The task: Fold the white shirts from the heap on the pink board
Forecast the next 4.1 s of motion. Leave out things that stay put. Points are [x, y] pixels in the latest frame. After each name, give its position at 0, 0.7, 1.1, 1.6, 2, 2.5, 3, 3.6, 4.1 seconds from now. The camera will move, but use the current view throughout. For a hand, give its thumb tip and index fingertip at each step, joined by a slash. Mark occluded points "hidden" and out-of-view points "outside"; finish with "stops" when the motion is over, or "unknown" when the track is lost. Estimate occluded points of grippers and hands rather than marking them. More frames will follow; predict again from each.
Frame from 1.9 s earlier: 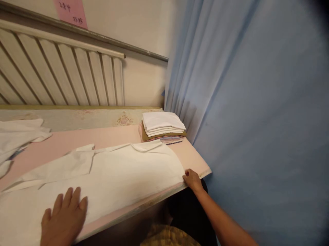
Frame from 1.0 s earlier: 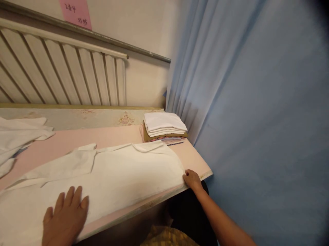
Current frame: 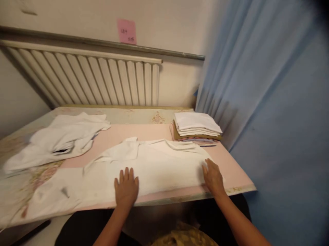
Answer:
white collared shirt: [140, 171] [140, 171] [136, 173] [134, 173] [136, 173] [134, 173] [123, 176] [126, 171] [125, 169]
left hand: [135, 178]/[131, 169] [117, 186]/[117, 174] [101, 171]/[97, 168] [99, 155]/[102, 153] [124, 176]/[127, 175] [125, 167]/[128, 168] [124, 169]/[127, 169] [125, 165]/[128, 164] [126, 164]/[128, 165]
right hand: [203, 167]/[203, 161] [164, 179]/[161, 171] [165, 178]/[161, 170] [165, 178]/[161, 170] [165, 178]/[161, 170] [158, 167]/[157, 165] [119, 150]/[117, 146] [126, 133]/[128, 134] [124, 134]/[123, 133]

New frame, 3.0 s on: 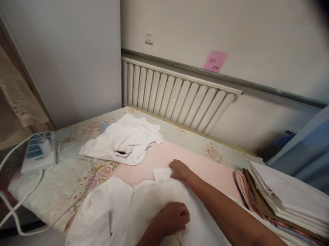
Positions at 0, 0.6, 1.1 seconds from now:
white collared shirt: [167, 219] [169, 208] [170, 207]
left hand: [185, 221]/[188, 223] [185, 212]/[187, 213] [185, 212]/[187, 213]
right hand: [173, 177]/[170, 169] [182, 156]/[182, 158] [182, 158]/[181, 156]

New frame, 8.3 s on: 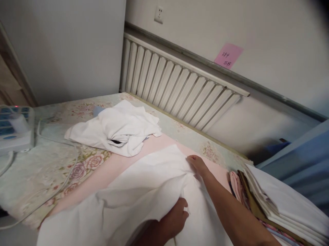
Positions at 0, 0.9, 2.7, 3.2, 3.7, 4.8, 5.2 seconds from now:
white collared shirt: [167, 205] [170, 221] [169, 220] [168, 219] [168, 224] [172, 210] [173, 207]
left hand: [185, 212]/[187, 208] [186, 207]/[190, 204] [176, 197]/[175, 189] unknown
right hand: [188, 158]/[188, 160] [199, 187]/[196, 187] [156, 174]/[147, 167] [141, 160]/[143, 161] [161, 170]/[156, 163] [201, 163]/[199, 166] [183, 147]/[182, 145]

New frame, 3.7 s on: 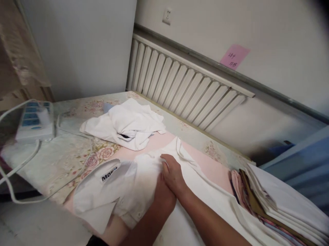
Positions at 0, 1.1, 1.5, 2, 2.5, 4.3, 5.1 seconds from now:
white collared shirt: [172, 208] [175, 202] [176, 197] [176, 196] [176, 198] [180, 200] [178, 204]
right hand: [166, 162]/[161, 156] [203, 160]/[201, 163] [186, 144]/[185, 143] [177, 142]/[175, 142] [182, 141]/[181, 142] [193, 171]/[188, 166] [205, 182]/[205, 173]

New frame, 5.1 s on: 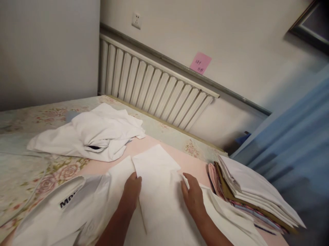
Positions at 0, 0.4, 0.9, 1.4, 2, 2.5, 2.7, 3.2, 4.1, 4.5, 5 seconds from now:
left hand: [143, 178]/[145, 176] [138, 178]/[141, 174] [137, 174]/[135, 163] [148, 178]/[152, 173] [143, 170]/[142, 166] [143, 173]/[141, 167] [137, 177]/[136, 168] [151, 186]/[156, 176] [162, 199]/[160, 183] [166, 210]/[163, 192] [167, 210]/[163, 192]
right hand: [183, 183]/[183, 174] [186, 192]/[185, 181] [174, 194]/[171, 179] [173, 160]/[172, 156] [166, 160]/[166, 163] [166, 193]/[165, 197] [164, 184]/[159, 177] [158, 187]/[156, 174] outside/[190, 232] outside [253, 219]/[244, 206]

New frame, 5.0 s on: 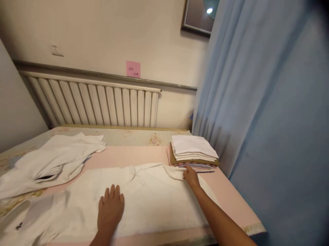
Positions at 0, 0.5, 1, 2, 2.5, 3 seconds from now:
right hand: [186, 172]/[183, 167] [185, 166]/[184, 162] [164, 203]/[161, 192] [174, 178]/[174, 172] [182, 169]/[180, 164] [191, 168]/[189, 163]

